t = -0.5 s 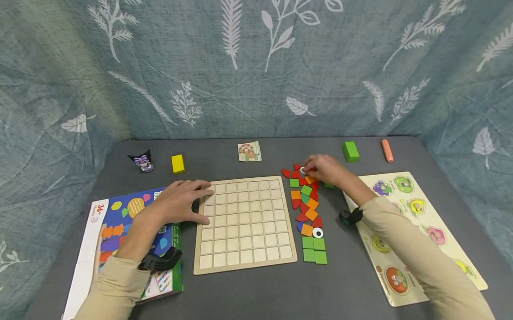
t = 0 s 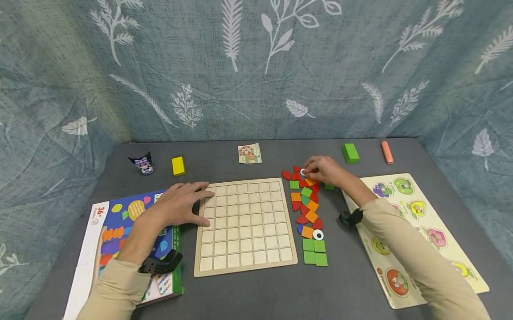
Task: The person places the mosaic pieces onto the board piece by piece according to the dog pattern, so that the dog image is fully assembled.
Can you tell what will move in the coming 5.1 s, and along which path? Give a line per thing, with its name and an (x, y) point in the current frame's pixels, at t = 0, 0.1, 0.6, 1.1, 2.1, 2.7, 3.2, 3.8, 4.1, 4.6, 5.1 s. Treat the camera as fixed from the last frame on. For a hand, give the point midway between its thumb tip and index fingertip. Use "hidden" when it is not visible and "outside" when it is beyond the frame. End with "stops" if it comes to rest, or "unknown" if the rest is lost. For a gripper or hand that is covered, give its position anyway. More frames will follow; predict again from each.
round white eye piece: (304, 172) (304, 172) (290, 169) (232, 197) (222, 198) stops
round white eye piece: (318, 235) (318, 235) (318, 235) (318, 235) (318, 235) (318, 235) (318, 235) (318, 235) (318, 235) (317, 234) (333, 231)
right hand: (293, 175) (293, 175) (279, 174) (225, 198) (214, 200) (215, 202) (211, 203) (216, 203) (276, 203) (308, 234) (322, 234)

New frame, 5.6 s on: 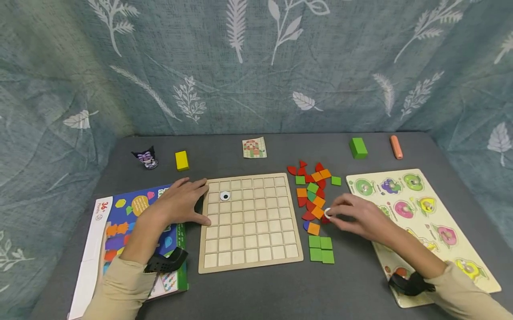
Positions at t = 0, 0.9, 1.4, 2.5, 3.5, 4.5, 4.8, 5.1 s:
round white eye piece: (328, 212) (242, 194) (247, 194) stops
red quarter-circle tile: (301, 172) (301, 172) (301, 172) (301, 172) (303, 170) (225, 185) stops
right hand: (315, 218) (231, 196) (236, 198) (294, 171) (294, 173) (219, 187) stops

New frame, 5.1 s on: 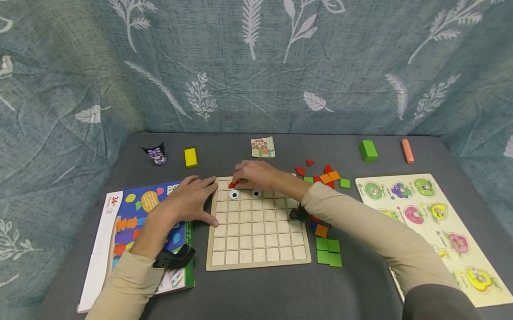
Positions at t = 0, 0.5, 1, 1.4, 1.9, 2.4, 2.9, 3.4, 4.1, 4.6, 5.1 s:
orange square tile: (334, 176) (334, 176) (334, 176) (334, 175) (327, 170) (250, 181) (243, 184) stops
right hand: (227, 188) (293, 178) (325, 176) (324, 181) (314, 175) (244, 184) (236, 187) (235, 187) (262, 171) (296, 168) (291, 176)

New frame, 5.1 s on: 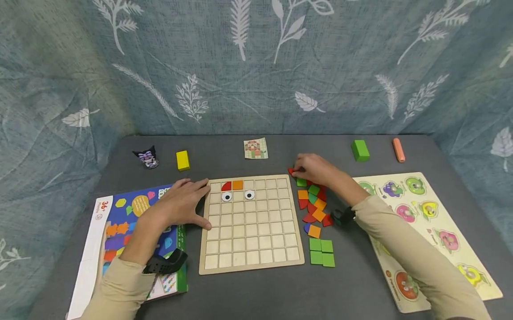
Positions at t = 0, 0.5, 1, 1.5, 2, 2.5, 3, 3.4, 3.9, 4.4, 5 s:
red quarter-circle tile: (292, 171) (291, 168) (258, 176) (247, 182) stops
small red triangle tile: (302, 163) (302, 163) (302, 163) (302, 163) (302, 163) (302, 163) (302, 163) (301, 162) (286, 164) (236, 198) (237, 197)
right hand: (284, 177) (278, 169) (248, 175) (235, 181) (236, 184) (238, 186) (283, 163) (289, 165) (273, 169) (229, 199) (231, 203)

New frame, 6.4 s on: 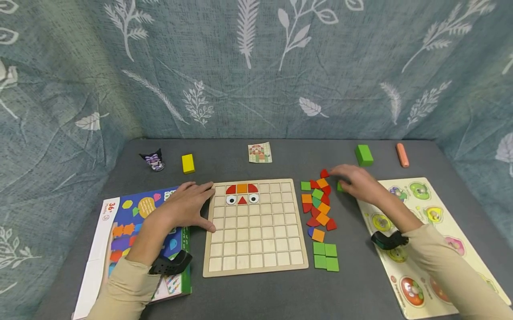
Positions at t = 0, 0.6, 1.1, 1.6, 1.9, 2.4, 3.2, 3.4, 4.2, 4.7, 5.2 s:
red quarter-circle tile: (324, 173) (324, 172) (325, 173) (274, 187) (233, 199) (220, 202) stops
green square tile: (341, 188) (341, 188) (341, 188) (341, 188) (341, 188) (341, 188) (341, 188) (341, 188) (341, 187) (318, 178) (225, 211)
right hand: (322, 176) (314, 177) (313, 176) (267, 188) (228, 201) (214, 204) (278, 198) (303, 198) (331, 192) (307, 182) (220, 209)

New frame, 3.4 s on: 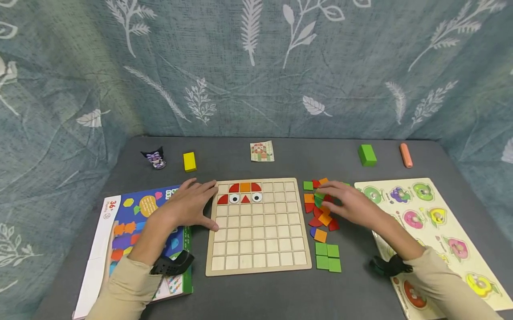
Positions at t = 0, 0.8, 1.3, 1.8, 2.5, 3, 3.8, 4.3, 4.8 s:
green square tile: (345, 187) (344, 187) (321, 177) (227, 210) (221, 211) stops
red quarter-circle tile: (317, 183) (317, 183) (317, 183) (317, 183) (317, 183) (317, 183) (315, 183) (315, 178) (268, 204)
right hand: (306, 198) (334, 192) (309, 182) (222, 209) (215, 211) (254, 186) (303, 183) (301, 178) (257, 204)

